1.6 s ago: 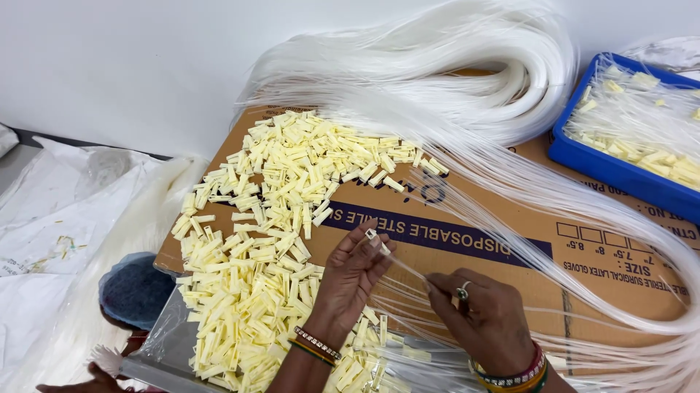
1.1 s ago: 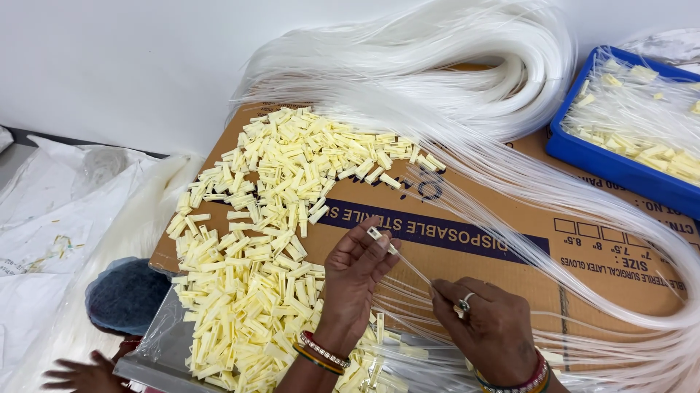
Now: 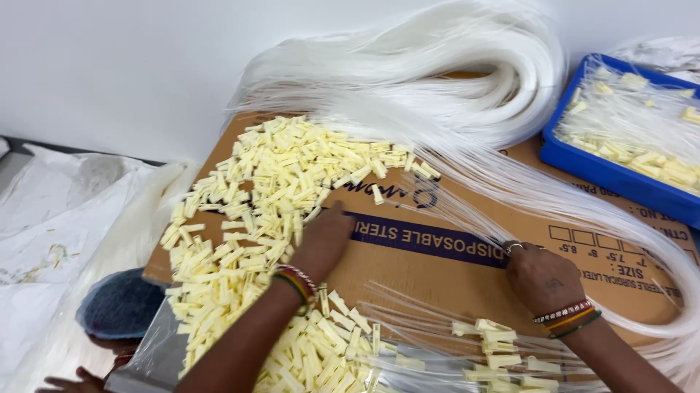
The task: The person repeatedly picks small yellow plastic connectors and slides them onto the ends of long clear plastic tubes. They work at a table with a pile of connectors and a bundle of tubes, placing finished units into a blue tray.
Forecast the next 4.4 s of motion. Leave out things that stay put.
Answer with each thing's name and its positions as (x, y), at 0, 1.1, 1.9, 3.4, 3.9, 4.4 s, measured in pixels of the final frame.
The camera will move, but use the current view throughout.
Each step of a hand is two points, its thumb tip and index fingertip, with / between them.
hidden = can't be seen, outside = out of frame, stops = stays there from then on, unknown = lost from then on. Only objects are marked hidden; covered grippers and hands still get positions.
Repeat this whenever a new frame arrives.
small yellow plastic connector: hidden (388, 254) (397, 274) hidden hidden hidden
small yellow plastic connector: (377, 194) (377, 194) (377, 194) (372, 209) (359, 239) (367, 252)
long clear plastic tube: (498, 246) (415, 285) (428, 298) hidden hidden hidden
long clear plastic tube: hidden hidden hidden (515, 256) (425, 264) (417, 290)
left hand: (342, 229)/(345, 230) (393, 258)/(387, 231) (395, 273)/(385, 263) (367, 213)/(371, 205) (361, 253)/(358, 236) (368, 255)/(366, 236)
right hand: (517, 260)/(515, 261) (425, 304)/(426, 292) (439, 299)/(433, 321) (536, 267)/(533, 267) (439, 276)/(436, 263) (427, 305)/(427, 298)

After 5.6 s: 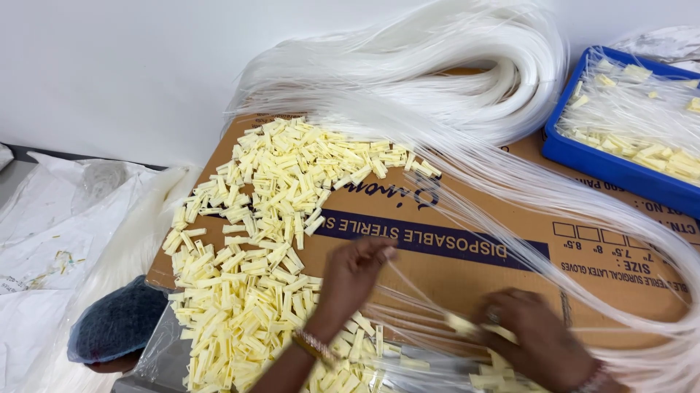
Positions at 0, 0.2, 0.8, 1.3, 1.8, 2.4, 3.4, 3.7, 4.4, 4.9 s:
small yellow plastic connector: hidden hidden (353, 244) (381, 250) (386, 252) (489, 316) hidden hidden hidden hidden
small yellow plastic connector: hidden hidden (346, 204) (346, 204) (346, 204) (346, 204) (379, 246) (397, 261) (509, 309) hidden
long clear plastic tube: hidden hidden (497, 235) (424, 286) (435, 286) hidden hidden hidden hidden hidden
long clear plastic tube: hidden hidden hidden hidden hidden hidden hidden hidden (509, 253) (458, 242)
left hand: (389, 254)/(395, 249) (364, 188)/(356, 175) (353, 242)/(358, 227) (378, 251)/(379, 231) (388, 255)/(385, 230) (374, 251)/(373, 238) (374, 247)/(379, 229) (404, 269)/(396, 242) (380, 188)/(366, 171) (360, 210)/(356, 189)
right hand: (478, 334)/(476, 316) (526, 286)/(527, 284) (518, 255)/(518, 254) (435, 300)/(434, 290) (446, 303)/(447, 292) (520, 332)/(519, 314) (440, 309)/(439, 301) (439, 295)/(436, 288) (522, 273)/(525, 274) (474, 255)/(476, 247)

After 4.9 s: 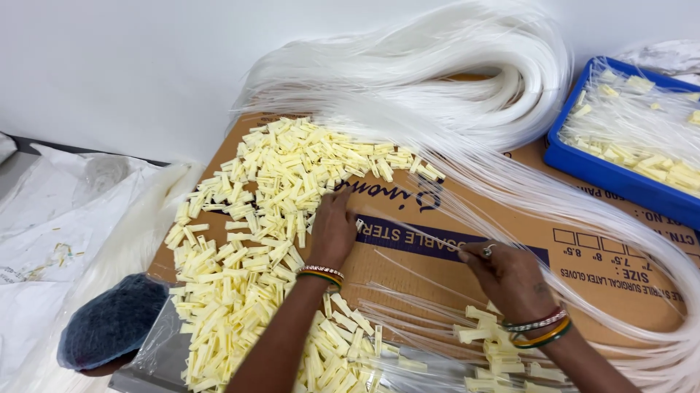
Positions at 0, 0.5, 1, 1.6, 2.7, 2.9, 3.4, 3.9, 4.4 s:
small yellow plastic connector: (359, 225) (366, 242) (384, 251) hidden hidden hidden hidden hidden hidden
small yellow plastic connector: hidden hidden hidden hidden (348, 234) (361, 245) (358, 249) (396, 279) hidden
long clear plastic tube: (448, 245) (389, 280) (420, 286) hidden hidden hidden hidden hidden hidden
long clear plastic tube: hidden hidden hidden hidden (416, 260) (407, 278) (422, 295) (417, 300) hidden
left hand: (353, 212)/(349, 190) (368, 246)/(364, 219) (384, 252)/(383, 230) (348, 238)/(345, 228) (352, 237)/(349, 221) (364, 253)/(362, 228) (361, 247)/(358, 228) (395, 284)/(387, 258) (306, 223)/(309, 213)
right hand: (464, 258)/(466, 250) (406, 295)/(400, 281) (432, 301)/(433, 293) (491, 330)/(485, 313) (439, 285)/(433, 268) (414, 290)/(416, 275) (434, 314)/(438, 304) (426, 313)/(426, 301) (477, 336)/(482, 326)

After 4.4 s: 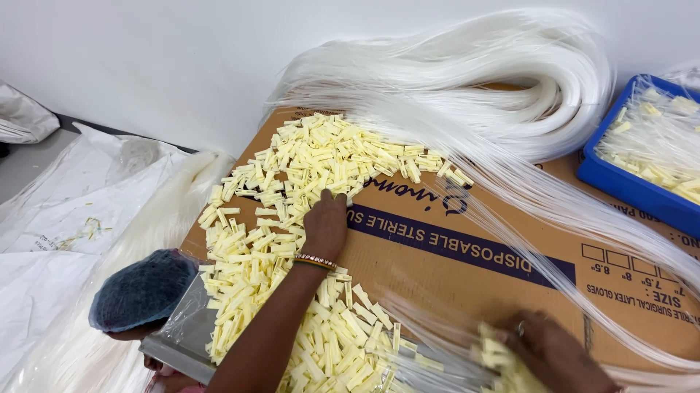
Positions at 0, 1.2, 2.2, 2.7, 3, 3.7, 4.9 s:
small yellow plastic connector: hidden (405, 252) (406, 245) (451, 300) hidden hidden hidden
long clear plastic tube: hidden (436, 280) (446, 289) (464, 313) hidden hidden hidden
long clear plastic tube: hidden hidden hidden hidden (546, 279) (509, 253) hidden
left hand: (339, 209)/(343, 199) (400, 259)/(410, 234) (411, 248)/(404, 224) (439, 274)/(449, 266) (335, 216)/(319, 210) (380, 242)/(383, 226) (381, 241)/(378, 235)
right hand: (498, 338)/(504, 329) (444, 291)/(443, 281) (454, 309)/(456, 297) (463, 316)/(460, 304) (548, 313)/(547, 303) (524, 268)/(525, 261) (528, 362)/(525, 342)

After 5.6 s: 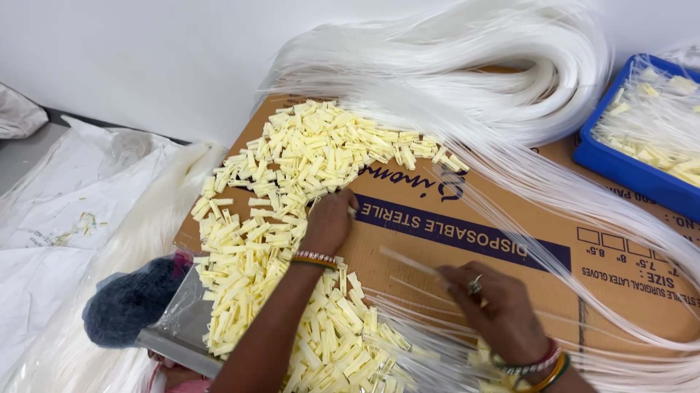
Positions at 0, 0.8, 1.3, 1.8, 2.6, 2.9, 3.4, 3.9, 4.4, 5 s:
small yellow plastic connector: (351, 211) (395, 247) (448, 289) (455, 290) (516, 320) hidden hidden hidden hidden hidden
small yellow plastic connector: hidden hidden hidden hidden (358, 213) (388, 240) (397, 247) (421, 262) hidden hidden
long clear plastic tube: (432, 272) (433, 287) (457, 300) (463, 301) hidden hidden hidden hidden hidden hidden
long clear plastic tube: hidden hidden hidden hidden (535, 245) (474, 242) (440, 290) (444, 290) hidden hidden
left hand: (348, 208)/(351, 206) (398, 248)/(393, 227) (438, 278)/(447, 267) (441, 283)/(445, 266) (363, 220)/(355, 212) (389, 245)/(390, 221) (397, 248)/(398, 226) (426, 266)/(421, 237) (365, 230)/(364, 227) (337, 193)/(334, 191)
right hand: (447, 286)/(440, 269) (442, 307)/(444, 295) (463, 310)/(452, 297) (466, 307)/(463, 280) (554, 263)/(556, 259) (481, 259)/(480, 245) (450, 308)/(452, 300) (451, 302)/(451, 285) (542, 345)/(543, 330) (544, 259)/(540, 248)

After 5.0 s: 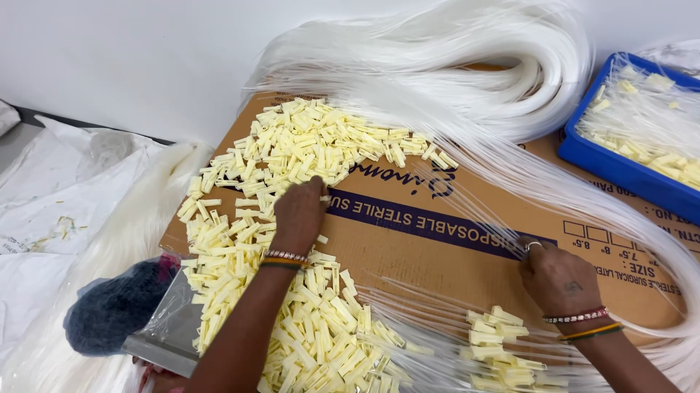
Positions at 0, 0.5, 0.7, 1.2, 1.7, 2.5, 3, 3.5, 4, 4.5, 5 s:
small yellow plastic connector: (325, 199) (388, 242) (392, 245) (474, 320) (490, 305) hidden hidden hidden hidden hidden hidden
small yellow plastic connector: hidden hidden hidden hidden (354, 235) (373, 246) (384, 249) (414, 280) (444, 306) (489, 300) hidden
long clear plastic tube: (514, 242) (438, 289) (436, 290) (439, 297) hidden hidden hidden hidden hidden hidden hidden
long clear plastic tube: hidden hidden hidden hidden (515, 252) (452, 238) (435, 295) (441, 303) (429, 296) hidden hidden
long clear plastic tube: hidden hidden hidden hidden hidden hidden hidden hidden hidden (498, 249) (435, 279)
left hand: (323, 197)/(320, 194) (390, 249)/(390, 221) (393, 247)/(393, 224) (396, 256)/(401, 251) (343, 226)/(350, 229) (376, 250)/(376, 229) (381, 248)/(384, 227) (422, 284)/(413, 255) (415, 278)/(423, 265) (329, 239)/(322, 231) (389, 250)/(393, 225)
right hand: (529, 258)/(525, 247) (448, 308)/(448, 300) (447, 307)/(448, 302) (480, 327)/(481, 310) (536, 272)/(536, 274) (466, 259)/(462, 242) (444, 312)/(448, 303) (454, 306)/(454, 294) (458, 319)/(452, 303) (514, 275)/(513, 272) (454, 293)/(447, 273)

